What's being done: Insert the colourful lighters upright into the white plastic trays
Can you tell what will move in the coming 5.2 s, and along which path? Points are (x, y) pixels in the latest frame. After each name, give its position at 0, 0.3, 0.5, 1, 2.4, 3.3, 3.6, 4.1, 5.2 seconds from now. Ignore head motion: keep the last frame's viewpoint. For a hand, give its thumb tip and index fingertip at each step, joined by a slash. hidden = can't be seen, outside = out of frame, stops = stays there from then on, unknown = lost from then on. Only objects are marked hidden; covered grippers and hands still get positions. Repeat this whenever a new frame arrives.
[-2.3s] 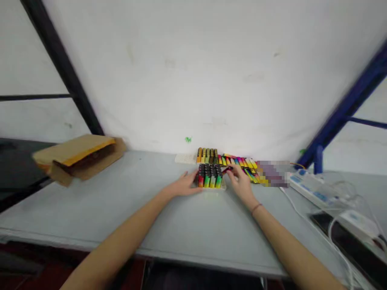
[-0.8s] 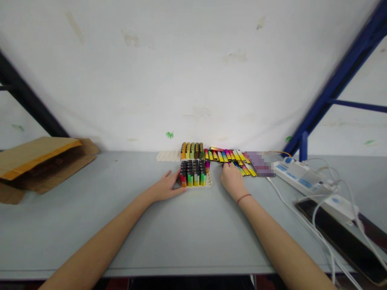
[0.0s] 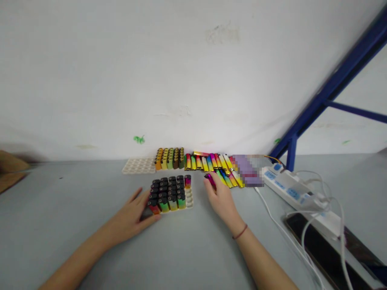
purple-yellow lighter: (211, 180) (213, 181) (210, 182) (208, 184) hidden hidden (200, 191) (193, 186) (190, 185)

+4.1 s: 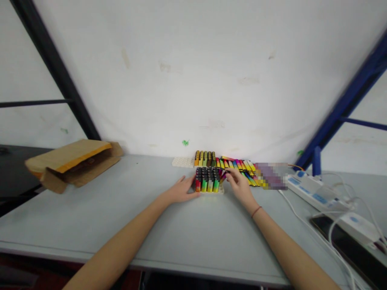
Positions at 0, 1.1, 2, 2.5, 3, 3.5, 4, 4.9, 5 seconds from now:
purple-yellow lighter: hidden (240, 175) (236, 175) (239, 177) (243, 180) (241, 179) (234, 179) (222, 179) (222, 179)
right hand: (227, 174)/(224, 171) (242, 172)/(238, 167) (234, 177)/(231, 174) unknown

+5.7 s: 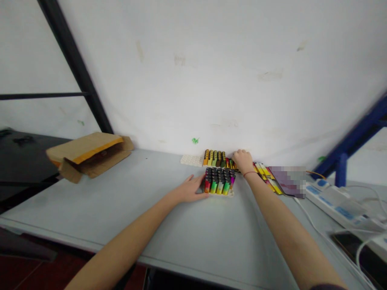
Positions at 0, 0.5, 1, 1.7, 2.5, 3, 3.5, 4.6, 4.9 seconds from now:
red-yellow lighter: (238, 159) (259, 160) (262, 176) (252, 177) (251, 180) (254, 184) (253, 184) (235, 183) (234, 183)
right hand: (235, 156)/(236, 157) (266, 157)/(268, 157) (259, 170)/(260, 169) (251, 172)/(253, 171) (251, 170)/(248, 180) (254, 176)/(251, 184) (254, 177)/(251, 185) (240, 179)/(238, 176) (237, 182)/(235, 175)

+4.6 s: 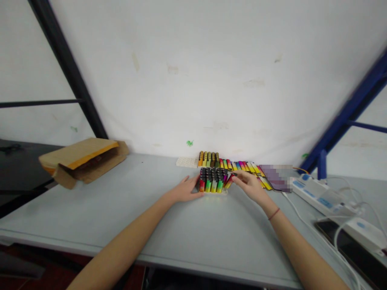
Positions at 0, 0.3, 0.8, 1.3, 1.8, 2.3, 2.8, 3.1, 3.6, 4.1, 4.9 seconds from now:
green-yellow lighter: hidden hidden (247, 179) (242, 183) (239, 179) (234, 175) (236, 174) (236, 175) (236, 176) (235, 179) (241, 182)
right hand: (232, 177)/(230, 175) (230, 180)/(228, 175) (249, 182)/(252, 187) (242, 185)/(246, 187) (239, 181)/(242, 183) (237, 179)/(235, 177) (236, 178)/(232, 174) (233, 177)/(232, 176) (236, 174)/(233, 175) (236, 173)/(233, 175) (242, 175)/(239, 185)

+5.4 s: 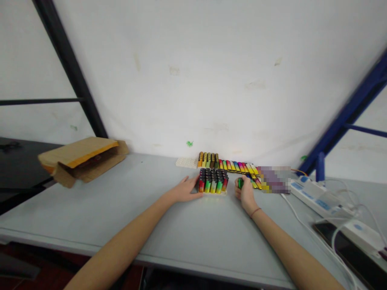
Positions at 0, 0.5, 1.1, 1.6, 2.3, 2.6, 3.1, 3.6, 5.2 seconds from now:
white tray filled with lighters: (213, 186) (213, 186) (213, 186) (213, 186) (187, 191) (148, 186) (146, 173) (182, 162) (188, 160)
spare white plastic tray: (187, 163) (187, 163) (187, 163) (187, 163) (187, 163) (185, 161) (192, 186) (215, 189) (214, 184)
green-yellow lighter: (240, 184) (234, 184) (226, 185) (225, 186) (199, 190) (162, 182) (157, 171) (190, 162) (196, 160)
blue-yellow lighter: (254, 183) (254, 183) (254, 183) (254, 183) (254, 183) (254, 183) (254, 183) (254, 183) (237, 173)
left hand: (203, 195)/(203, 175) (204, 195)/(203, 175) (204, 195)/(203, 174) (203, 195)/(203, 175) (174, 201)/(176, 180) (139, 197)/(139, 182) (144, 181)/(142, 176) (182, 167)/(178, 161) (207, 197)/(210, 181)

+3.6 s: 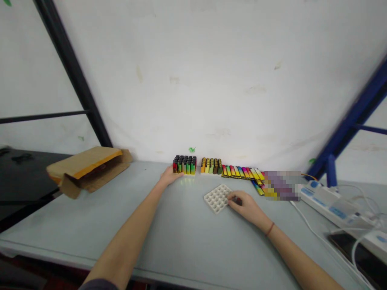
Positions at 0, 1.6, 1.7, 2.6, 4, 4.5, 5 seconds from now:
blue-yellow lighter: (257, 187) (242, 179) (239, 182) hidden (238, 191) (214, 185) (212, 184)
left hand: (185, 174)/(181, 168) (211, 205)/(214, 187) (212, 204)/(214, 186) (212, 204)/(213, 184) (213, 204)/(210, 183) (215, 209)/(212, 188) (215, 209)/(212, 188)
right hand: (230, 202)/(228, 201) (237, 179)/(235, 179) (234, 180)/(234, 182) unknown

